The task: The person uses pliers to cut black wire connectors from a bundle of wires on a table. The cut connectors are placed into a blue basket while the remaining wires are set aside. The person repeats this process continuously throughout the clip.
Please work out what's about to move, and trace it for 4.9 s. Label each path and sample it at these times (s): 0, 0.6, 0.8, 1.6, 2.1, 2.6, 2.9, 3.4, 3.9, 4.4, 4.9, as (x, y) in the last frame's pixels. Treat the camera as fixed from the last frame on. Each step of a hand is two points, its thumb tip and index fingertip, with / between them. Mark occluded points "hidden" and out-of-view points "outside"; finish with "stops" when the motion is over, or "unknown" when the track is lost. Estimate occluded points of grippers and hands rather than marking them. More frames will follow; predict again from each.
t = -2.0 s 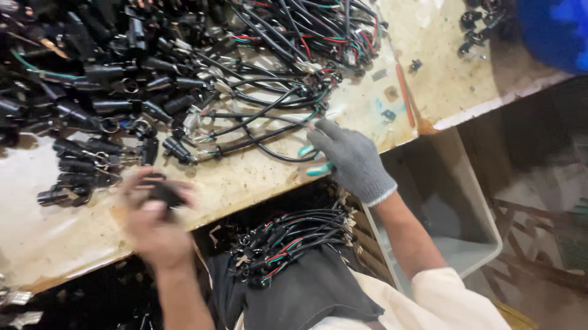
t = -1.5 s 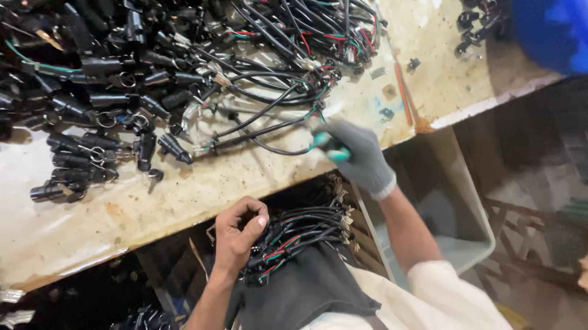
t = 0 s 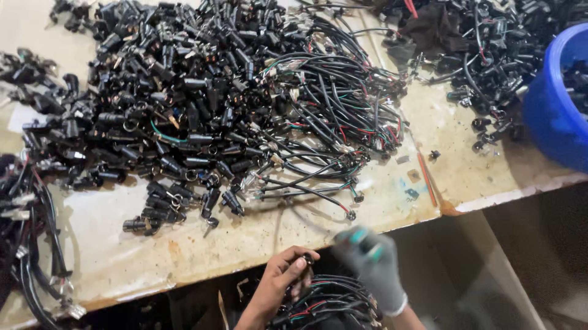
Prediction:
teal-handled pliers: (365, 246) (339, 273) (346, 252) (300, 212) (337, 214) (346, 226) (346, 221) (344, 220) (369, 203) (326, 252) (329, 270)
black ignition lock barrel: (304, 263) (300, 268) (306, 267) (306, 277) hidden hidden hidden hidden hidden hidden hidden
black cable with connectors: (308, 223) (283, 247) (289, 236) (294, 239) hidden hidden hidden hidden hidden hidden hidden
black ignition lock barrel: (232, 204) (232, 204) (232, 204) (232, 204) (232, 204) (233, 202) (232, 205) (276, 269) (290, 273) (291, 266) (294, 270)
black cable with connectors: hidden hidden hidden hidden (302, 187) (309, 196) (305, 194) (302, 195) (313, 197) (285, 214) (286, 226)
left hand: (304, 261)/(314, 259) (313, 269)/(315, 259) (308, 270)/(311, 259) (327, 298)/(326, 254) (267, 284)/(270, 268) (229, 209)/(218, 187) (228, 213)/(230, 195) (276, 293)/(274, 259) (298, 275)/(306, 264) (300, 268)/(300, 260) (301, 269)/(303, 264)
right hand: (340, 243)/(338, 236) (324, 266)/(319, 257) (342, 249)/(333, 245) (301, 208)/(303, 193) (340, 211)/(338, 192) (345, 223)/(349, 212) (349, 227)/(350, 208) (346, 220)/(352, 204) (349, 220)/(348, 215) (311, 257)/(308, 248) (310, 265)/(310, 253)

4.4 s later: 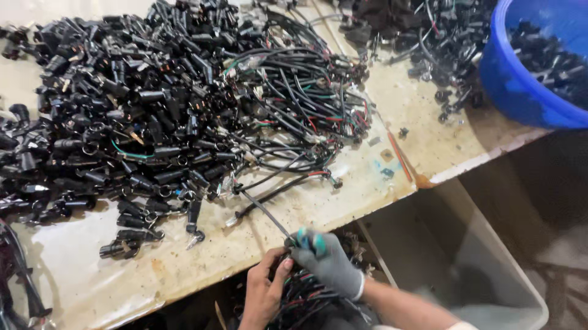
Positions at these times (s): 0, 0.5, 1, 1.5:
teal-handled pliers: (311, 243) (315, 260) (338, 214) (286, 174)
black cable with connectors: (265, 213) (268, 225) (267, 227) (319, 268)
left hand: (288, 263)/(288, 256) (290, 264)/(292, 258) (289, 269)/(287, 259) (298, 296)/(304, 265)
right hand: (296, 251)/(292, 243) (296, 258)/(295, 247) (318, 224)/(317, 222) (280, 174)/(279, 157)

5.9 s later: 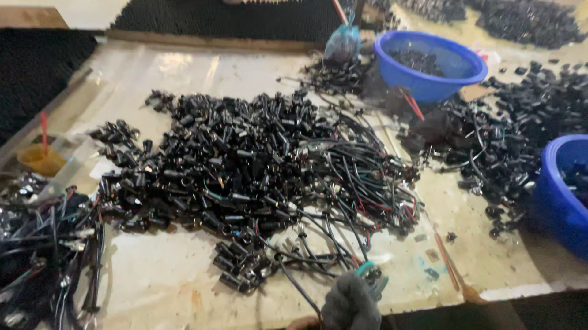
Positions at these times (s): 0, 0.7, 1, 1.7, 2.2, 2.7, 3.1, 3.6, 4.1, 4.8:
teal-handled pliers: (369, 275) (351, 283) (378, 292) (377, 297) (371, 306) (388, 293) outside outside (398, 312) (351, 319)
black ignition lock barrel: (231, 281) (221, 283) (217, 283) outside outside outside outside outside outside hidden
black cable with connectors: hidden hidden hidden (334, 276) (334, 276) (334, 277) (314, 284) (320, 290) (320, 292) hidden
left hand: outside/(327, 307) (244, 284)/(237, 260) (228, 285)/(217, 271) outside (291, 326)/outside outside/(320, 328) outside/(315, 327) outside outside outside
right hand: (344, 271)/(338, 276) (365, 293)/(358, 275) (376, 289)/(377, 271) (374, 297)/(382, 284) (379, 317)/(374, 292) (383, 300)/(386, 298) outside outside/(331, 328) (369, 313)/(369, 308) outside/(337, 296)

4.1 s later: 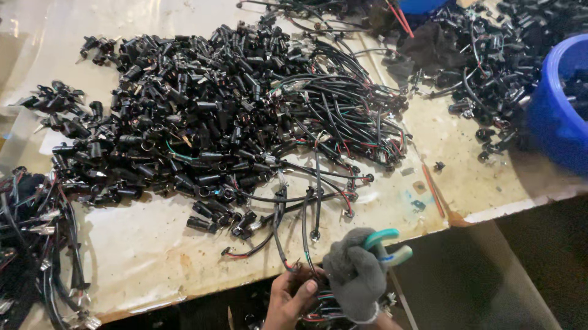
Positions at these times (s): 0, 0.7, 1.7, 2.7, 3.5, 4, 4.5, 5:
teal-handled pliers: (382, 248) (335, 260) (340, 263) (330, 268) (351, 223) (305, 191) (252, 266) (312, 233)
black ignition lock barrel: (243, 225) (243, 225) (243, 225) (299, 280) (298, 287) hidden hidden hidden
black cable with connectors: (277, 237) (287, 232) (290, 222) (280, 236) (280, 243) hidden hidden hidden
black cable with connectors: (261, 243) (261, 243) (261, 243) (261, 243) (261, 243) (261, 243) (279, 219) (284, 198)
left hand: (314, 285)/(318, 275) (334, 293)/(325, 287) (266, 258)/(272, 241) (308, 281)/(308, 273) (307, 292)/(308, 280) (338, 326)/(368, 305) outside (225, 246)/(225, 244)
right hand: (353, 252)/(353, 248) (328, 273)/(320, 241) (347, 256)/(336, 242) (316, 276)/(316, 270) (332, 239)/(333, 234) (303, 201)/(308, 193) (256, 260)/(248, 249) (312, 229)/(300, 221)

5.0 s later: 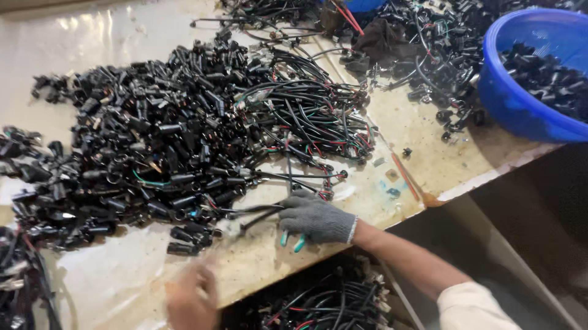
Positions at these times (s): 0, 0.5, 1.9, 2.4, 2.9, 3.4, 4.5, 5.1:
teal-handled pliers: (293, 238) (314, 241) (312, 264) (351, 236) (289, 243) (321, 253) (307, 279) (319, 263)
black cable with connectors: (257, 209) (274, 208) (250, 264) (260, 268) hidden hidden hidden hidden
black ignition lock barrel: (181, 248) (170, 266) (292, 296) (292, 300) hidden hidden hidden hidden
black ignition lock barrel: hidden hidden (179, 249) (179, 249) (179, 249) (162, 270) (294, 290) (299, 280)
black cable with connectors: (289, 170) (289, 170) (289, 170) (289, 170) (287, 189) (304, 191) (275, 239) (281, 232)
left hand: (211, 267)/(211, 265) (186, 262)/(157, 254) (299, 299)/(299, 285) (310, 302)/(306, 286) (264, 281)/(267, 263) (187, 262)/(160, 254) (297, 290)/(298, 274) (304, 284)/(307, 278)
right hand: (293, 234)/(280, 228) (317, 240)/(316, 224) (300, 283)/(300, 277) (327, 254)/(329, 250) (292, 242)/(291, 232) (325, 249)/(322, 239) (298, 291)/(298, 280) (311, 280)/(309, 280)

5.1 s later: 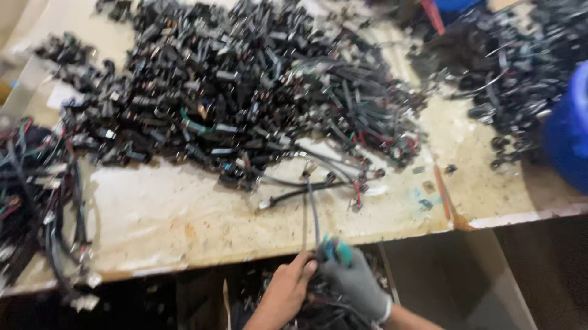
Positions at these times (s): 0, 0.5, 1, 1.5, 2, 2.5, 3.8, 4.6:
teal-handled pliers: (335, 251) (338, 282) (393, 255) (358, 191) (326, 233) (339, 222) (326, 264) (349, 210)
black ignition lock barrel: (310, 261) (309, 272) (310, 286) hidden hidden hidden hidden hidden
black cable with connectors: (314, 211) (319, 216) (323, 228) (344, 284) hidden hidden hidden hidden
black ignition lock barrel: hidden hidden hidden (235, 185) (252, 220) (270, 258) (298, 268) (268, 255)
black cable with connectors: (289, 183) (289, 183) (289, 183) (289, 183) (286, 211) (297, 212) (270, 251) (322, 162)
left hand: (313, 267)/(317, 262) (317, 271)/(323, 269) (315, 286)/(316, 272) (299, 308)/(319, 283) (224, 196)/(224, 177) (277, 255)/(277, 242) (308, 269)/(307, 258) (272, 260)/(274, 246)
right hand: (323, 265)/(321, 264) (324, 271)/(322, 263) (358, 264)/(361, 263) (352, 189)/(353, 174) (330, 233)/(331, 221) (346, 226)/(348, 213) (312, 272)/(308, 257) (323, 227)/(317, 221)

